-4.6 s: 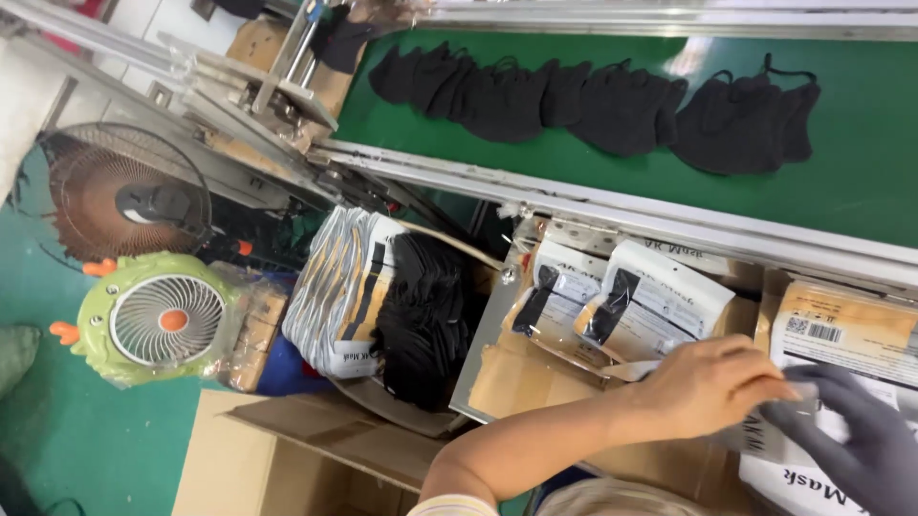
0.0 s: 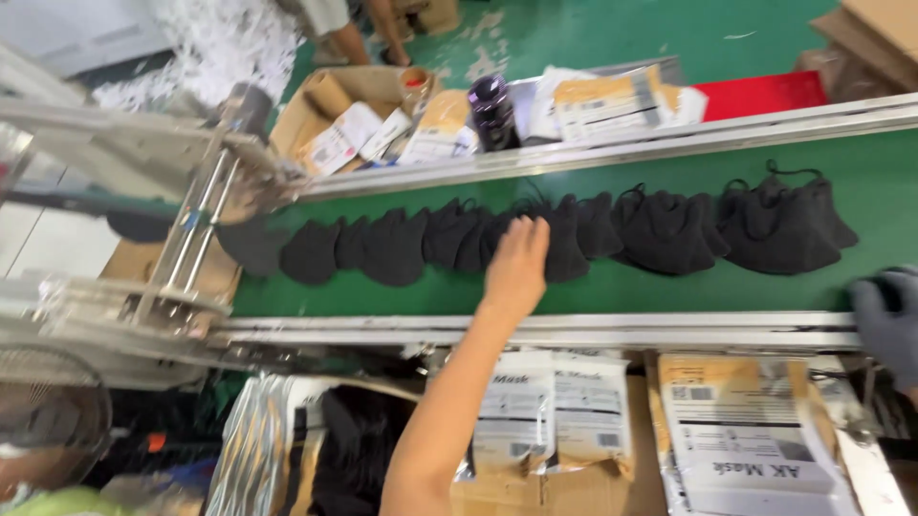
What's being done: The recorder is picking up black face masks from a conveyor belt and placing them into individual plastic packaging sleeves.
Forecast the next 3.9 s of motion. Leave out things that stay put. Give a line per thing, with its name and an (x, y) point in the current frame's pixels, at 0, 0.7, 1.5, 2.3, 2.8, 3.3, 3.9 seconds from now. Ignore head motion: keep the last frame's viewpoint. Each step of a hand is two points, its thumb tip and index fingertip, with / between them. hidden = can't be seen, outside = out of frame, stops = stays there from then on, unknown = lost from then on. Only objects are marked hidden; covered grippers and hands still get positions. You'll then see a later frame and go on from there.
AK Mask plastic sleeve: (743, 437) (743, 437) (743, 437) (743, 437) (743, 437) (743, 437) (698, 393)
bunch of black face masks: (674, 229) (706, 221) (662, 236) (754, 347) (719, 407) (744, 397) (771, 478)
left hand: (533, 257)/(538, 221) (587, 244)/(584, 208) (606, 256)/(603, 227) (765, 431)/(708, 324) (697, 438)/(710, 353) (715, 485)/(713, 470) (718, 421)/(725, 412)
right hand: (857, 286)/(865, 295) (873, 221)/outside (676, 244)/(732, 206) (752, 385)/(784, 341) (701, 438)/(704, 393) (751, 435)/(743, 397) (781, 475)/(767, 467)

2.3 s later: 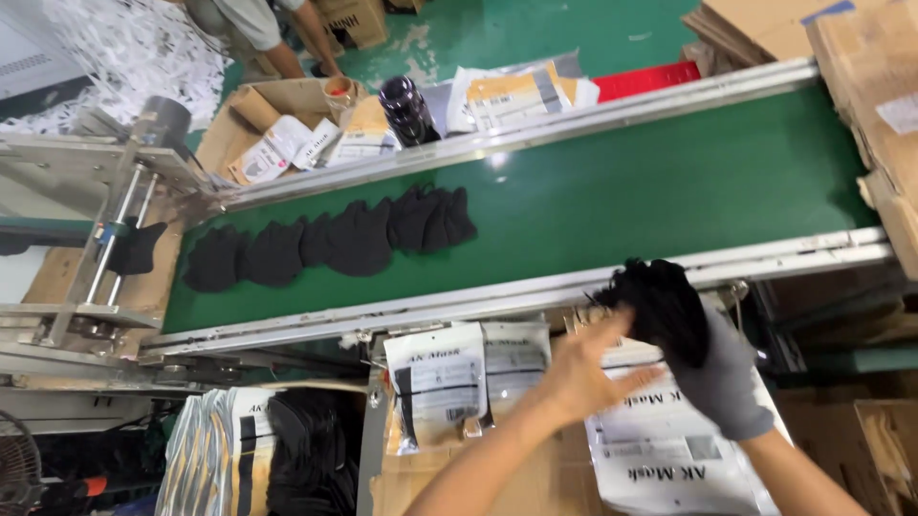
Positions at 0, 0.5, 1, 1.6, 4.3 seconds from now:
AK Mask plastic sleeve: (660, 427) (660, 427) (660, 427) (604, 349) (511, 406)
bunch of black face masks: (660, 305) (640, 366) (667, 356) (693, 427) hidden
bunch of black face masks: (359, 236) (359, 236) (359, 236) (359, 236) (537, 242)
left hand: (661, 375)/(612, 286) (624, 398)/(627, 317) (650, 442)/(648, 429) (640, 379)/(647, 370) (470, 274)/(456, 238)
right hand: (662, 341)/(683, 296) (626, 397)/(628, 356) (675, 390)/(666, 357) (699, 422)/(691, 418) unknown

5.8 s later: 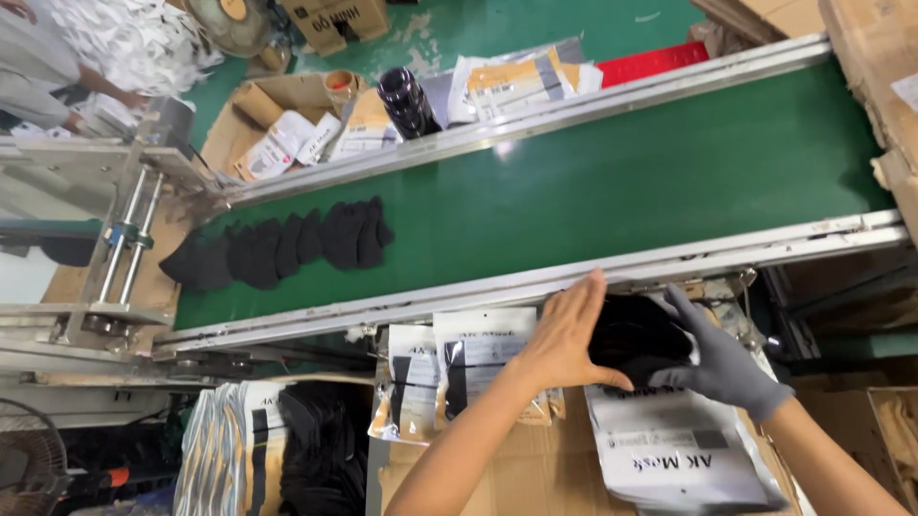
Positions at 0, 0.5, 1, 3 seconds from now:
AK Mask plastic sleeve: (674, 427) (674, 427) (674, 427) (631, 458)
bunch of black face masks: (635, 338) (624, 349) (669, 340) (644, 417)
left hand: (628, 384)/(587, 269) (606, 369)/(597, 299) (647, 411)/(647, 407) (619, 410)/(607, 401)
right hand: (655, 370)/(670, 291) (620, 381)/(617, 325) (671, 391)/(662, 335) (659, 396)/(651, 388)

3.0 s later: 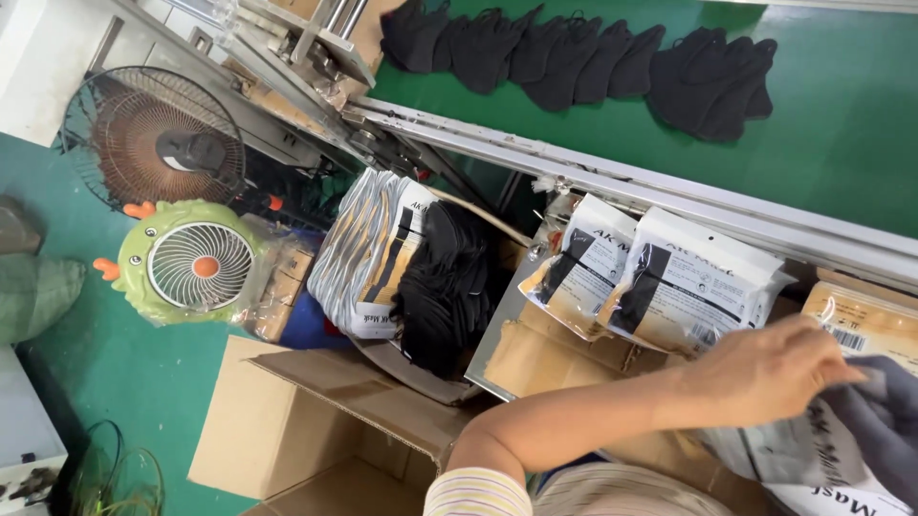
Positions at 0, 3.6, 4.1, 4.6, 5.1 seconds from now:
AK Mask plastic sleeve: (786, 433) (619, 254) stops
bunch of black face masks: (645, 72) (645, 72) (645, 72) (853, 120) (840, 129)
single black face mask: hidden (437, 210) (384, 180) (678, 59) hidden
left hand: (846, 391)/(829, 373) (441, 216)/(430, 217) (396, 187)/(381, 183) (689, 132)/(692, 67) (716, 124)/(724, 70)

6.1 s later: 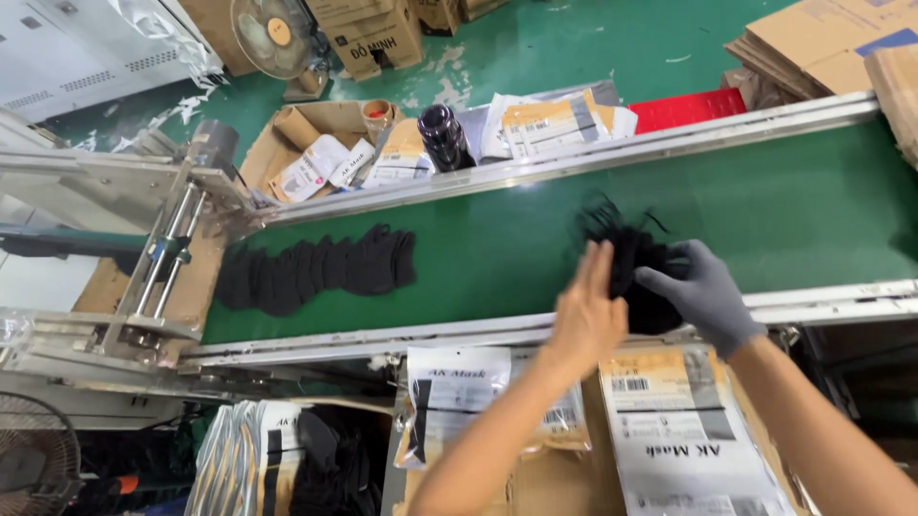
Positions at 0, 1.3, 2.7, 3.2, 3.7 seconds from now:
AK Mask plastic sleeve: (674, 430) (674, 430) (683, 429) (665, 504) (628, 471)
bunch of black face masks: (635, 272) (699, 397) (725, 444) (695, 456) (661, 470)
left hand: (608, 297)/(594, 241) (658, 469)/(656, 462) outside/(718, 462) (705, 506)/(711, 488) (622, 436)/(610, 439)
right hand: (651, 282)/(667, 255) (702, 428)/(689, 376) (749, 452)/(753, 430) unknown

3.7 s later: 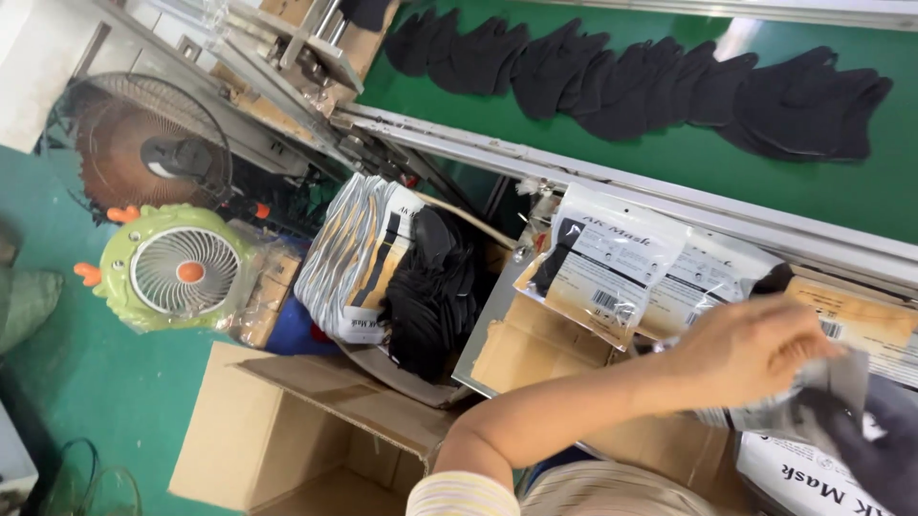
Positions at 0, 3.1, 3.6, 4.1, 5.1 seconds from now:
AK Mask plastic sleeve: (775, 394) (670, 269) stops
bunch of black face masks: (688, 89) (688, 89) (688, 89) outside outside
single black face mask: hidden (426, 220) (398, 232) (690, 48) hidden
left hand: (835, 358)/(806, 356) (440, 224)/(426, 231) (412, 240)/(389, 237) (673, 92)/(686, 59) outside

